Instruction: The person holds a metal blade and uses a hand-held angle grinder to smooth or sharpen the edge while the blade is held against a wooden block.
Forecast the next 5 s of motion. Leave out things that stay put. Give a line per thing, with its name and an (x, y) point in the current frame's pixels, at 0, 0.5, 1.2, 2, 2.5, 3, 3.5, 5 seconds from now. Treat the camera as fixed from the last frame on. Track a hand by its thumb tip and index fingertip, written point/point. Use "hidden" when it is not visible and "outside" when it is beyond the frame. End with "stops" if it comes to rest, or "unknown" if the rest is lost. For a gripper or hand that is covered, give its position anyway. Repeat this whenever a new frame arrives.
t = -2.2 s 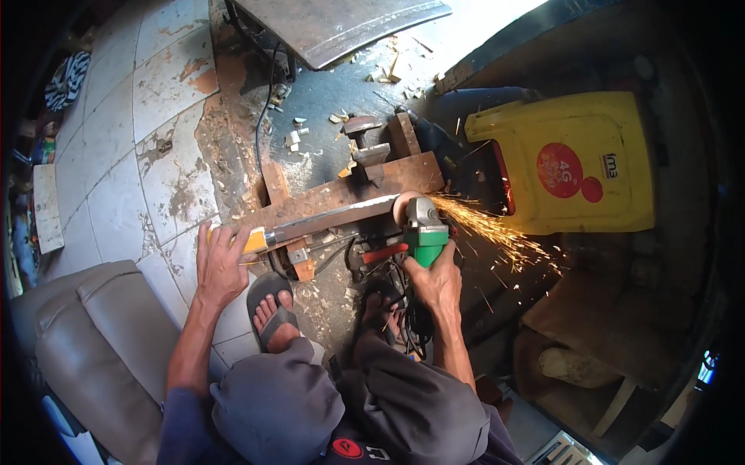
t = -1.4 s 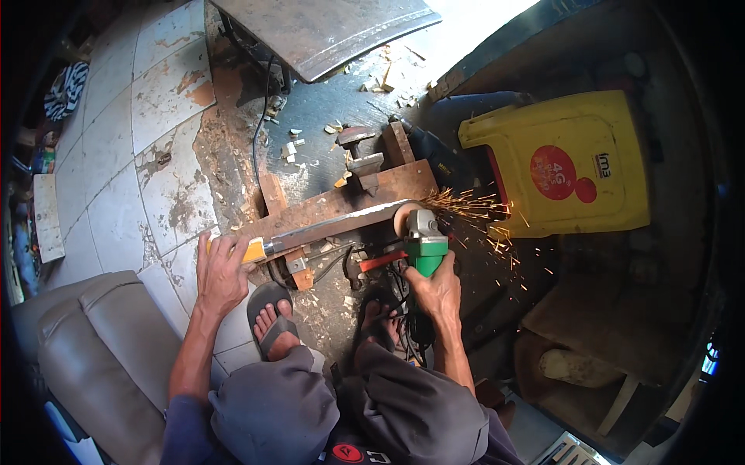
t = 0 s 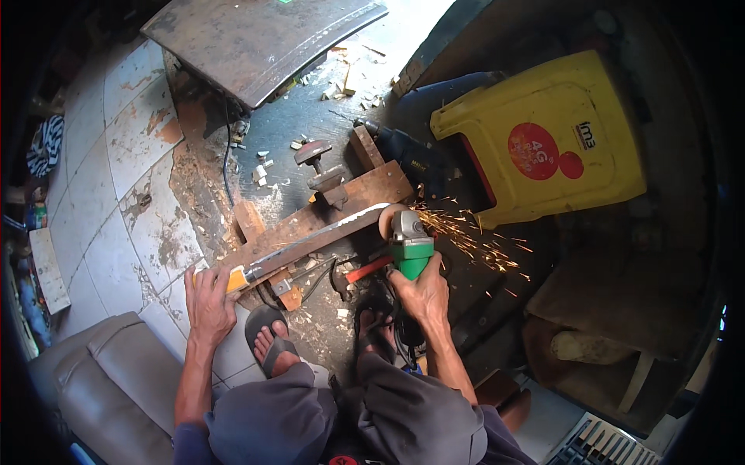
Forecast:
green angle grinder: (410, 245) (410, 246) (394, 239) (401, 252) (390, 238) (387, 243) (383, 244) (395, 236)
right hand: (392, 273)/(422, 261) (395, 273)/(425, 258) (385, 268)/(412, 242) (390, 280)/(419, 256) (382, 269)/(410, 240) (379, 272)/(407, 243) (376, 275)/(404, 245) (383, 264)/(415, 242)

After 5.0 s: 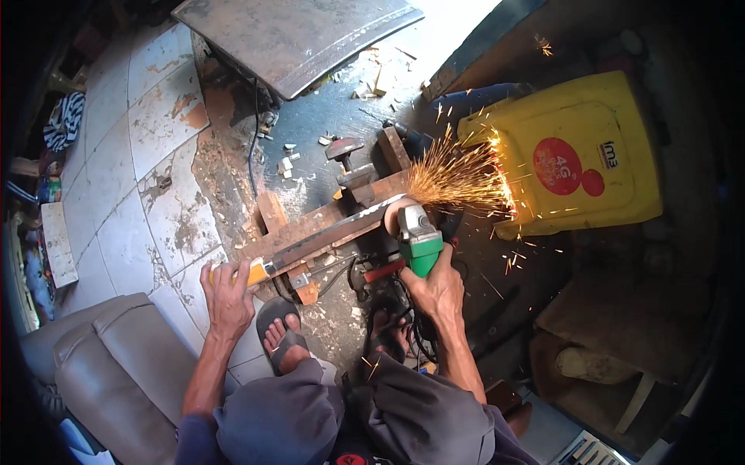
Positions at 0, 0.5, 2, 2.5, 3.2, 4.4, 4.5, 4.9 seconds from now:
green angle grinder: (419, 239) (422, 238) (391, 247) (403, 245) (410, 241) (419, 245) (421, 244) (425, 239)
right hand: (405, 266)/(438, 248) (409, 267)/(439, 249) (381, 279)/(412, 249) (392, 277)/(423, 249) (398, 271)/(428, 246) (407, 265)/(438, 244) stops

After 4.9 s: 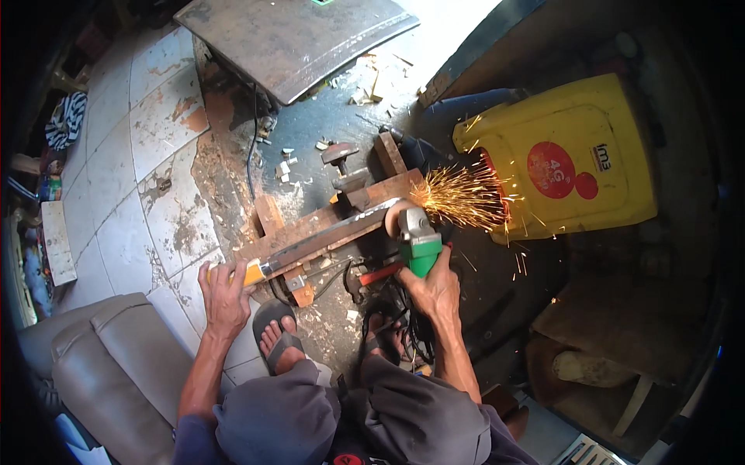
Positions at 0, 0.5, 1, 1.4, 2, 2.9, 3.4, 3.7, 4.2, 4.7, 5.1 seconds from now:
green angle grinder: (419, 242) (419, 243) (420, 241) (409, 259) (412, 259) (403, 254) (396, 257) (389, 262) (380, 260) (372, 259) (366, 268)
right hand: (404, 270)/(435, 251) (406, 270)/(437, 250) (406, 269)/(436, 254) (399, 288)/(427, 265) (400, 288)/(428, 264) (391, 281)/(421, 255) (387, 289)/(416, 258) (381, 291)/(411, 259) (376, 293)/(404, 259) (370, 295)/(397, 259) (366, 300)/(390, 264)

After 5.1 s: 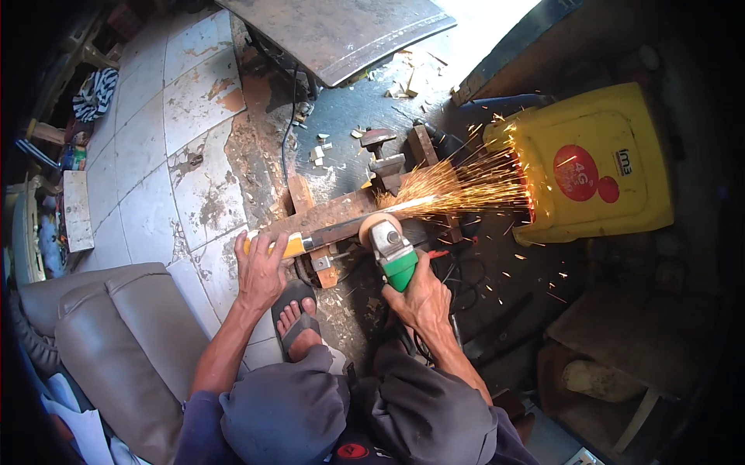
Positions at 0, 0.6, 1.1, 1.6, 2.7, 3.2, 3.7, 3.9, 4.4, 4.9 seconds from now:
green angle grinder: (393, 253) (387, 251) (382, 255) (373, 256) (358, 257) (357, 253) (366, 253) stops
left hand: (277, 263)/(284, 234) (283, 258)/(286, 231) (283, 259)/(288, 232) (287, 258)/(289, 231) (285, 257)/(288, 231) (284, 256)/(287, 230) (287, 257)/(288, 231) (286, 258)/(288, 231) (285, 258)/(286, 229) (291, 257)/(290, 231)
right hand: (390, 285)/(417, 252) (383, 287)/(410, 250) (381, 290)/(407, 252) (372, 289)/(398, 248) (364, 296)/(387, 252) (364, 291)/(385, 247) (369, 292)/(393, 251) (368, 290)/(392, 249) (369, 284)/(393, 249) (362, 279)/(395, 243)

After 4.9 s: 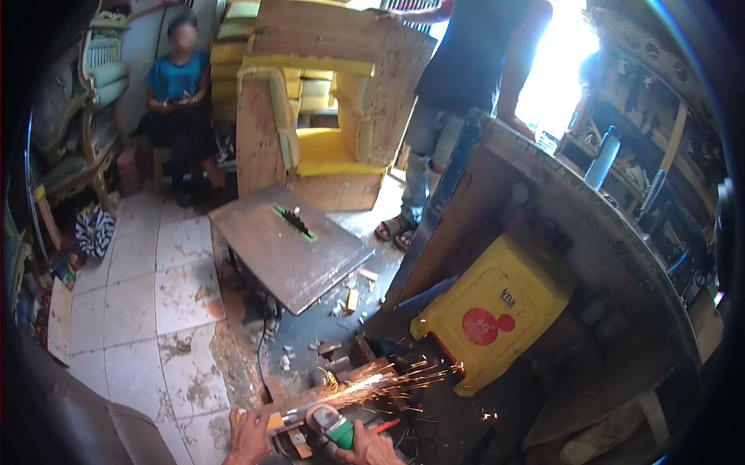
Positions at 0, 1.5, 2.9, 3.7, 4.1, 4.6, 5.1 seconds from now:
green angle grinder: (335, 428) (391, 426) (341, 433) (346, 431) (365, 421) (359, 424) (358, 423)
long metal blade with yellow handle: (307, 412) (312, 405) (320, 410) stops
left hand: (270, 436)/(268, 416) (258, 416)/(256, 408) (263, 436)/(265, 420) stops
right hand: (333, 449)/(355, 421) (383, 450)/(398, 430) (346, 458)/(365, 433) (350, 455)/(369, 431) (365, 444)/(385, 423) (359, 448)/(380, 426) (359, 449)/(381, 427)

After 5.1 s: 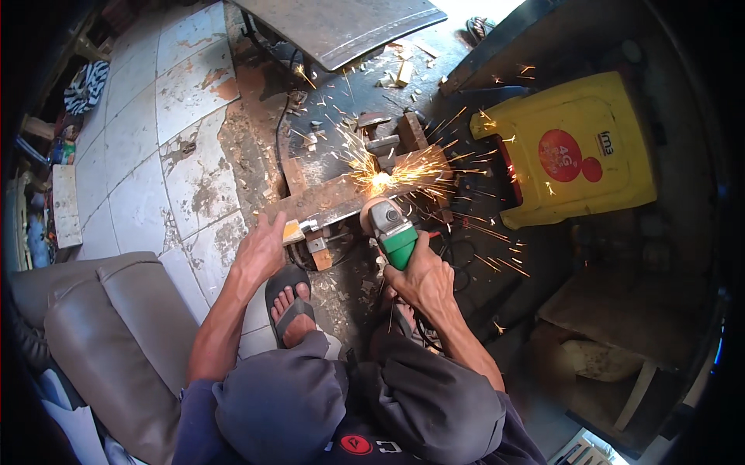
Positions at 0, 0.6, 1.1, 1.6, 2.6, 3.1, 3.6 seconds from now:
green angle grinder: (393, 232) (442, 211) (428, 217) (404, 226) (420, 218) (435, 212) (458, 197)
right hand: (389, 268)/(418, 242) (435, 242)/(464, 221) (423, 251)/(451, 225) (404, 259)/(431, 235) (419, 254)/(446, 228) (435, 247)/(461, 220) (456, 231)/(482, 205)

